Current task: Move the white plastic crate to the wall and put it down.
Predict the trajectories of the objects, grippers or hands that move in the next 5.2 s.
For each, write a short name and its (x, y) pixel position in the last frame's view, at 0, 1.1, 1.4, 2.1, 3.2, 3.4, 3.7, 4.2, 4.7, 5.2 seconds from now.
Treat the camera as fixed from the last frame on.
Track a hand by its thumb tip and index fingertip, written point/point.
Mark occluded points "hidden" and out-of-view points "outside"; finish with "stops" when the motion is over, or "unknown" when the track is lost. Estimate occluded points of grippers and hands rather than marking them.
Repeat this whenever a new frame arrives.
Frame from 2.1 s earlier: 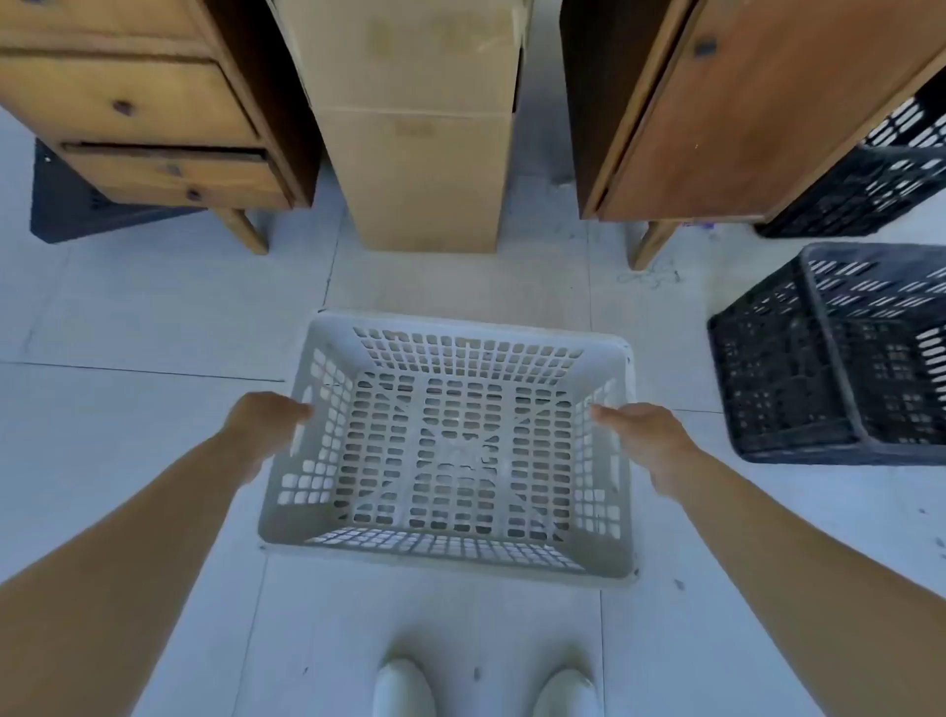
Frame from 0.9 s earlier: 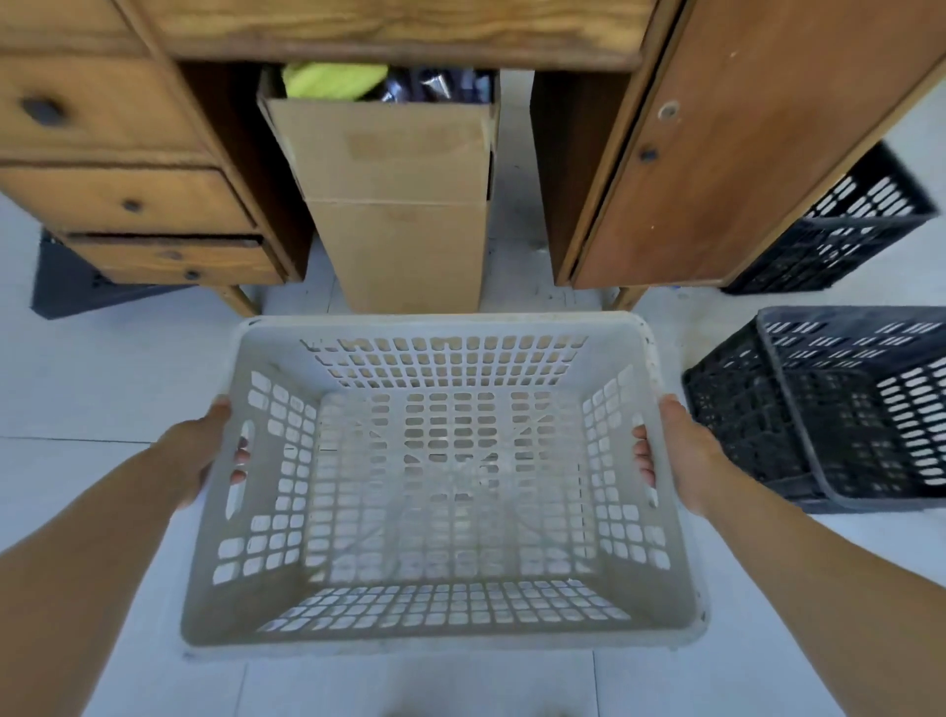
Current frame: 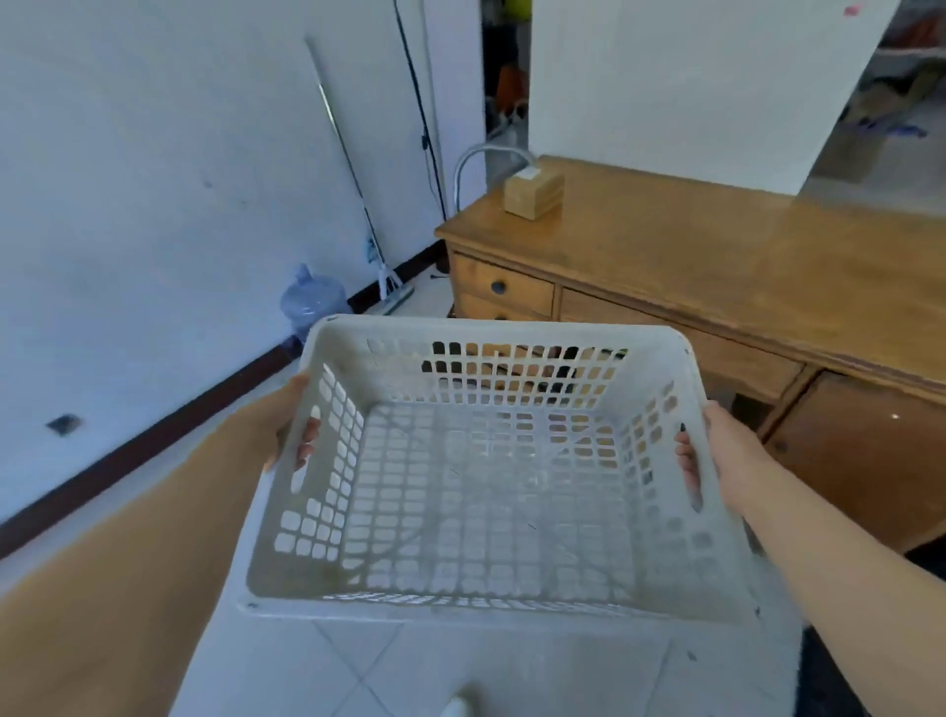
white plastic crate: (495, 473) outside outside outside (54, 489) (58, 489) (41, 478) (41, 478) hidden hidden
left hand: (312, 367)/(315, 417) outside outside outside outside outside outside outside outside outside
right hand: (701, 401)/(677, 437) (115, 350)/(118, 372) (56, 327)/(60, 348) (36, 348)/(39, 368) (159, 427)/(163, 444) (161, 427)/(170, 443) (139, 429)/(158, 428) outside outside outside

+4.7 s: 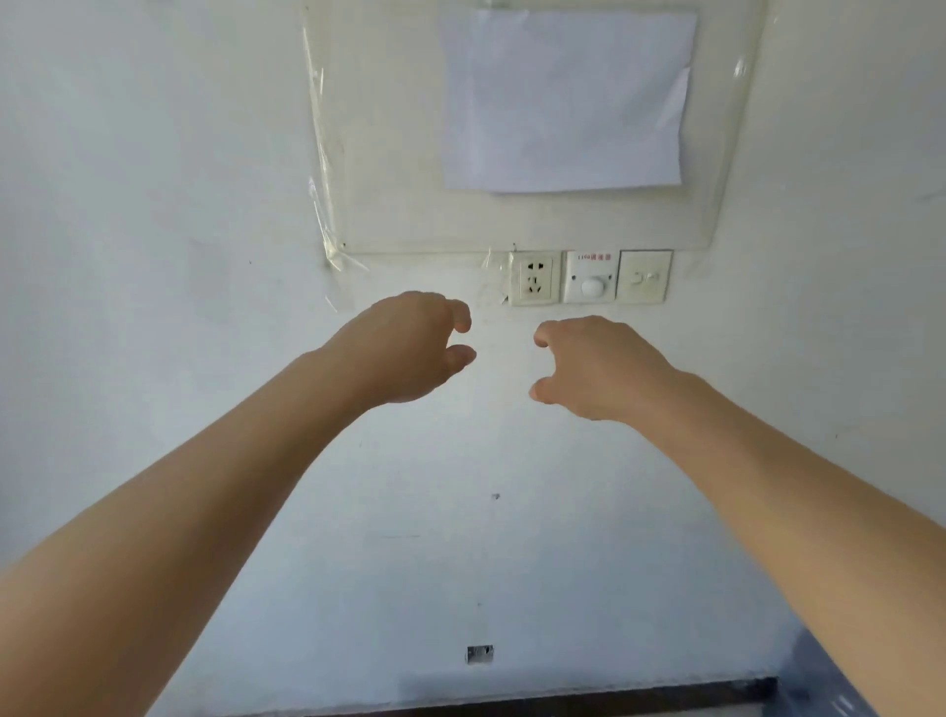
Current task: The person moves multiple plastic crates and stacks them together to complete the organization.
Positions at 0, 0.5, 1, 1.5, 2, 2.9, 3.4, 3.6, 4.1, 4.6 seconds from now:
left hand: (473, 348)/(469, 325) (489, 352)/(504, 283) (803, 421)/(843, 316) unknown
right hand: (536, 383)/(539, 348) (578, 349)/(586, 305) outside unknown

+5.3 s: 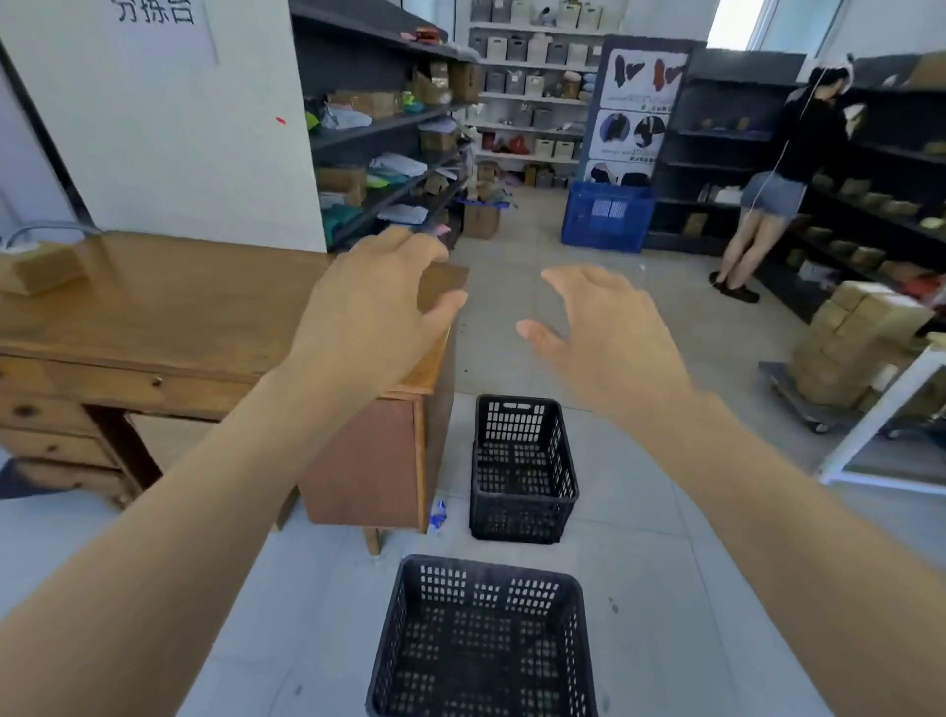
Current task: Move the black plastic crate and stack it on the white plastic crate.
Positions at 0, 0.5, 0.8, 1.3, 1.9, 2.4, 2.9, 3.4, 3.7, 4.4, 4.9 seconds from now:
black plastic crate: (482, 645) (482, 645) (482, 645) (482, 645) (480, 660) (484, 645) (447, 590) (298, 624) outside outside outside
left hand: (464, 278)/(447, 240) (445, 510)/(436, 494) (421, 582)/(420, 585) (396, 621)/(374, 616) (393, 600)/(394, 622) (375, 572)/(382, 596) (279, 497)/(286, 534) outside outside unknown
right hand: (520, 313)/(545, 269) (522, 523)/(534, 499) (532, 596)/(542, 574) (551, 617)/(564, 611) (579, 626)/(573, 648) (608, 595)/(594, 621) (614, 507)/(601, 540) (484, 433)/(481, 475) (326, 431)/(327, 480) outside outside

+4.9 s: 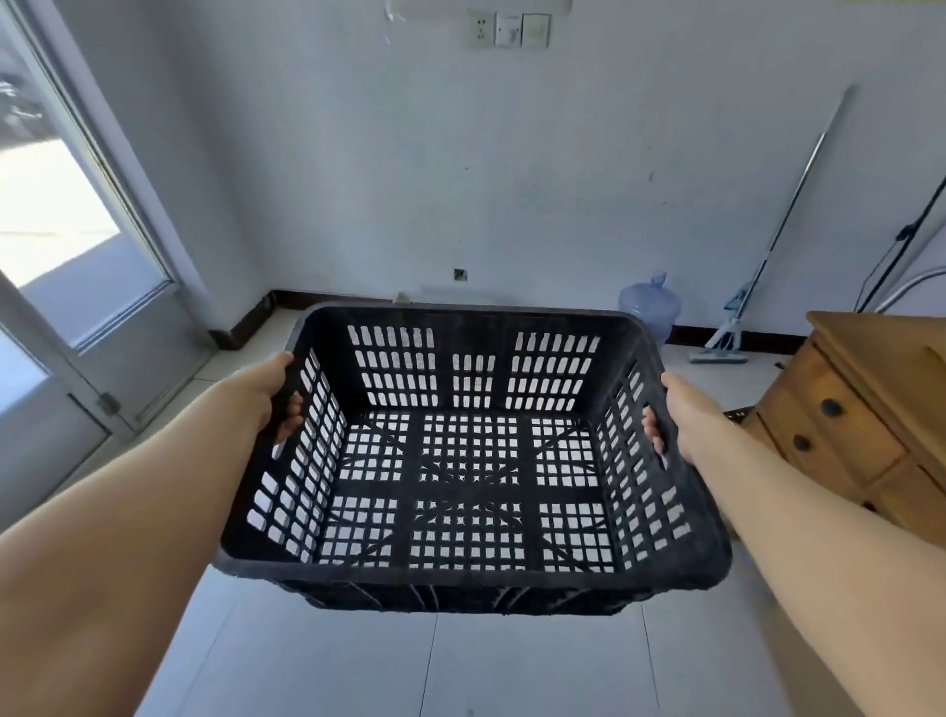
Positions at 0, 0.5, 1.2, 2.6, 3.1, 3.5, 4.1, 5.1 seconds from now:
black plastic crate: (473, 458) (439, 309) (445, 226) (435, 257) (434, 273) (434, 270) (426, 252) (430, 291)
left hand: (298, 356)/(302, 399) (323, 238)/(327, 265) (357, 189)/(364, 206) (373, 244)/(380, 255) (379, 263)/(382, 270) (384, 267)/(380, 272) (408, 255)/(405, 255) (419, 290)/(413, 288)
right hand: (660, 377)/(643, 404) (577, 266)/(565, 289) (531, 193)/(523, 207) (488, 234)/(485, 246) (479, 252)/(482, 264) (477, 255)/(484, 258) (460, 254)/(469, 252) (454, 285)/(467, 281)

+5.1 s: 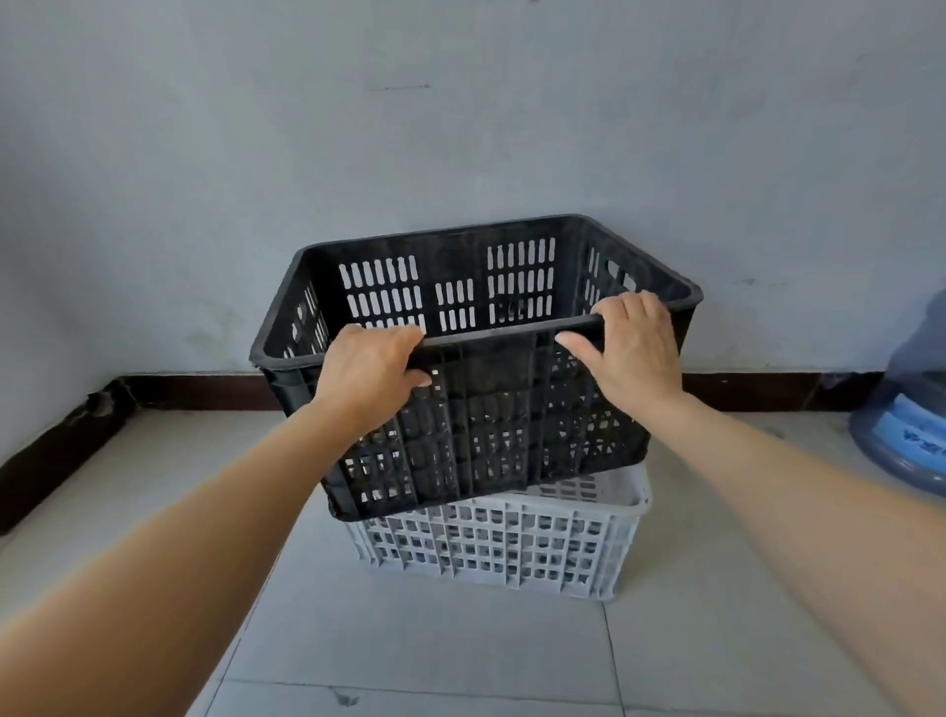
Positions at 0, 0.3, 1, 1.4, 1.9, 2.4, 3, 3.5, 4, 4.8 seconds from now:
left hand: (431, 366)/(411, 358) (458, 418)/(471, 381) (395, 466)/(433, 393) (377, 450)/(417, 380) (390, 460)/(390, 423) (388, 486)/(390, 427) (388, 478)/(327, 445) (418, 475)/(365, 441) (420, 492)/(381, 439) (442, 371)/(418, 317)
right hand: (562, 331)/(600, 315) (597, 397)/(639, 356) (603, 386)/(674, 350) (594, 396)/(681, 361) (595, 427)/(677, 401) (580, 445)/(651, 426) (574, 476)/(632, 467) (580, 480)/(634, 467) (605, 471)/(656, 461) (505, 389)/(543, 310)

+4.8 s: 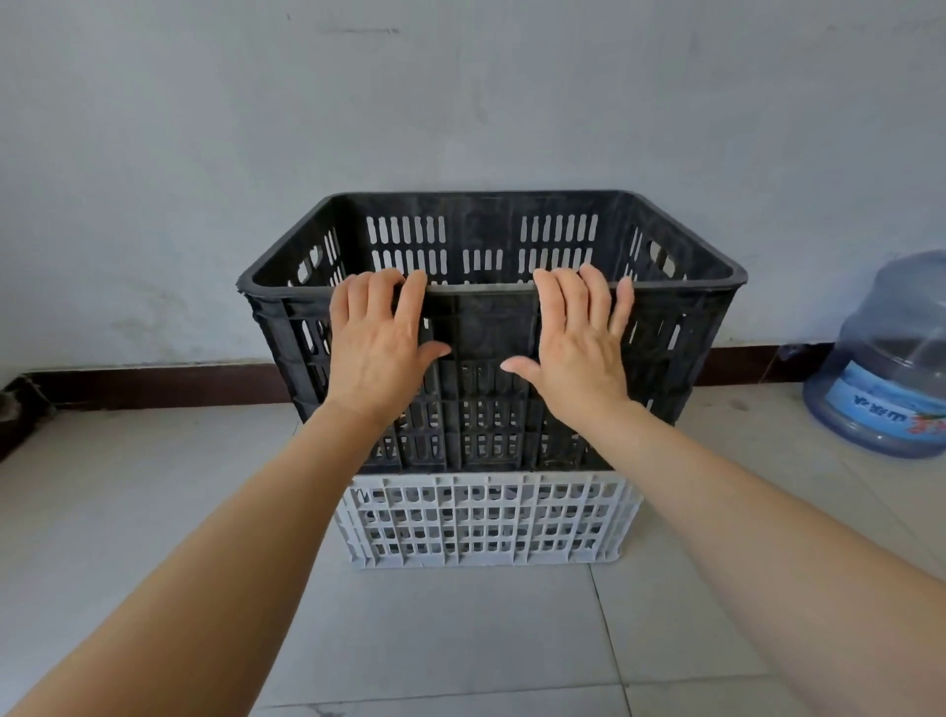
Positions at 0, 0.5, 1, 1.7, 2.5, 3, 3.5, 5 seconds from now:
black plastic crate: (488, 328) (482, 329) (470, 335) (466, 333) hidden hidden hidden hidden
left hand: (437, 345)/(409, 282) (438, 336)/(406, 288) (428, 336)/(396, 282) (452, 352)/(451, 300) outside unknown
right hand: (506, 363)/(549, 273) (515, 350)/(541, 267) (526, 343)/(534, 261) (546, 331)/(549, 276) outside unknown

